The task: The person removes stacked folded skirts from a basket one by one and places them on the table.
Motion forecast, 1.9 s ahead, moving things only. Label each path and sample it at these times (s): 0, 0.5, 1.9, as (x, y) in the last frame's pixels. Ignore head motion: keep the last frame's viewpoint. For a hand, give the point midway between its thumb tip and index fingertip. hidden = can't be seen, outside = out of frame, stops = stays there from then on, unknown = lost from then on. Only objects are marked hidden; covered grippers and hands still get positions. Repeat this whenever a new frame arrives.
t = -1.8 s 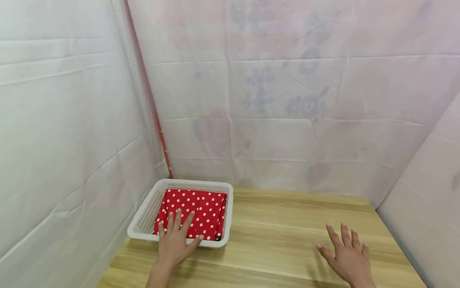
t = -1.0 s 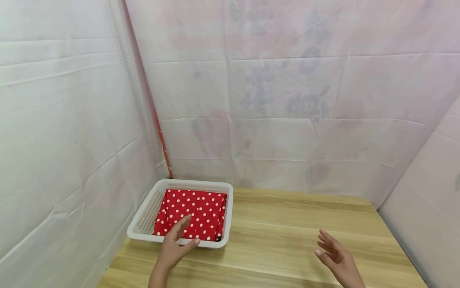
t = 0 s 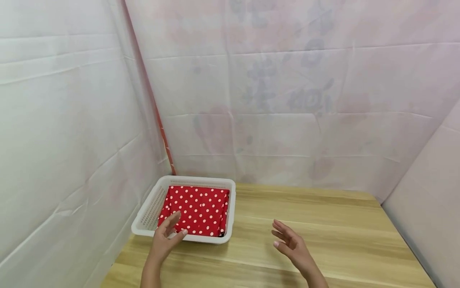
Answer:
left hand: (185, 223) (179, 214) (176, 208)
right hand: (280, 235) (250, 227) (214, 216)

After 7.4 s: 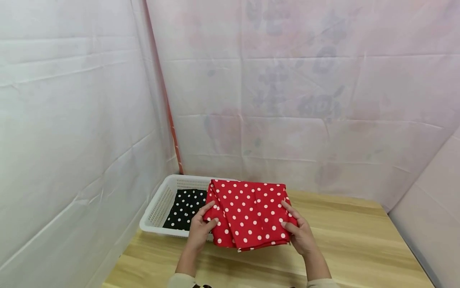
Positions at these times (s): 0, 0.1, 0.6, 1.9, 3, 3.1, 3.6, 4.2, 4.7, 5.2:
red polka-dot folded skirt: hidden (249, 214) (268, 213) (282, 204) (280, 210) (280, 210) (284, 211) stops

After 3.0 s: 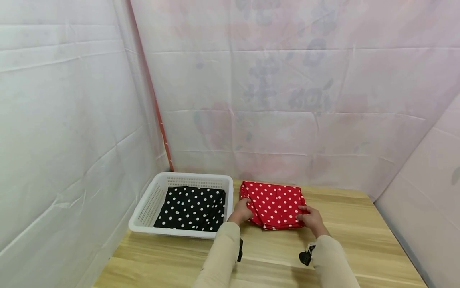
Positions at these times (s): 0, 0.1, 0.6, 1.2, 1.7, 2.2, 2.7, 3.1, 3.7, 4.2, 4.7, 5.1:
left hand: (256, 211) (257, 212) (260, 211) (264, 210) (267, 215) (251, 213) (229, 212) (212, 214) (186, 207) (177, 204) (171, 203) (169, 204)
right hand: (305, 215) (305, 214) (312, 216) (316, 219) (313, 221) (304, 218) (284, 218) (270, 214) (244, 211) (226, 207) (219, 204) (213, 210)

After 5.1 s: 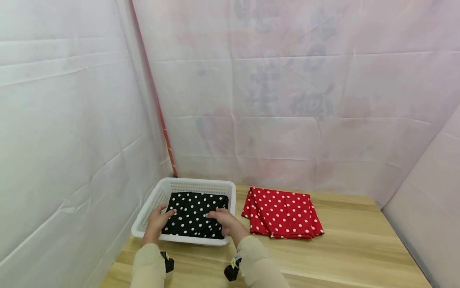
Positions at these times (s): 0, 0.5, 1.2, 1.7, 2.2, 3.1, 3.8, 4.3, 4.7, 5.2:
black polka-dot folded skirt: (195, 214) (195, 215) (194, 214) (194, 214) (193, 212) (194, 212) (188, 210) (190, 208) (197, 208) (206, 215)
right hand: (215, 215) (210, 219) (216, 217) (213, 221) (212, 223) (214, 215) (212, 216) (214, 213) (225, 210) (238, 214)

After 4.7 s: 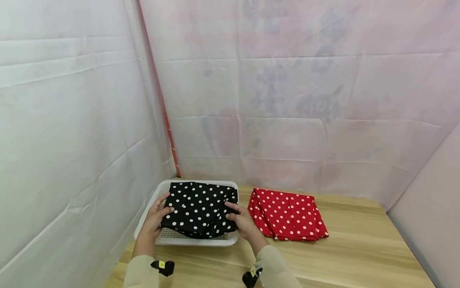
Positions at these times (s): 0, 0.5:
black polka-dot folded skirt: (201, 209) (210, 216)
left hand: (174, 203) (180, 214)
right hand: (228, 211) (242, 215)

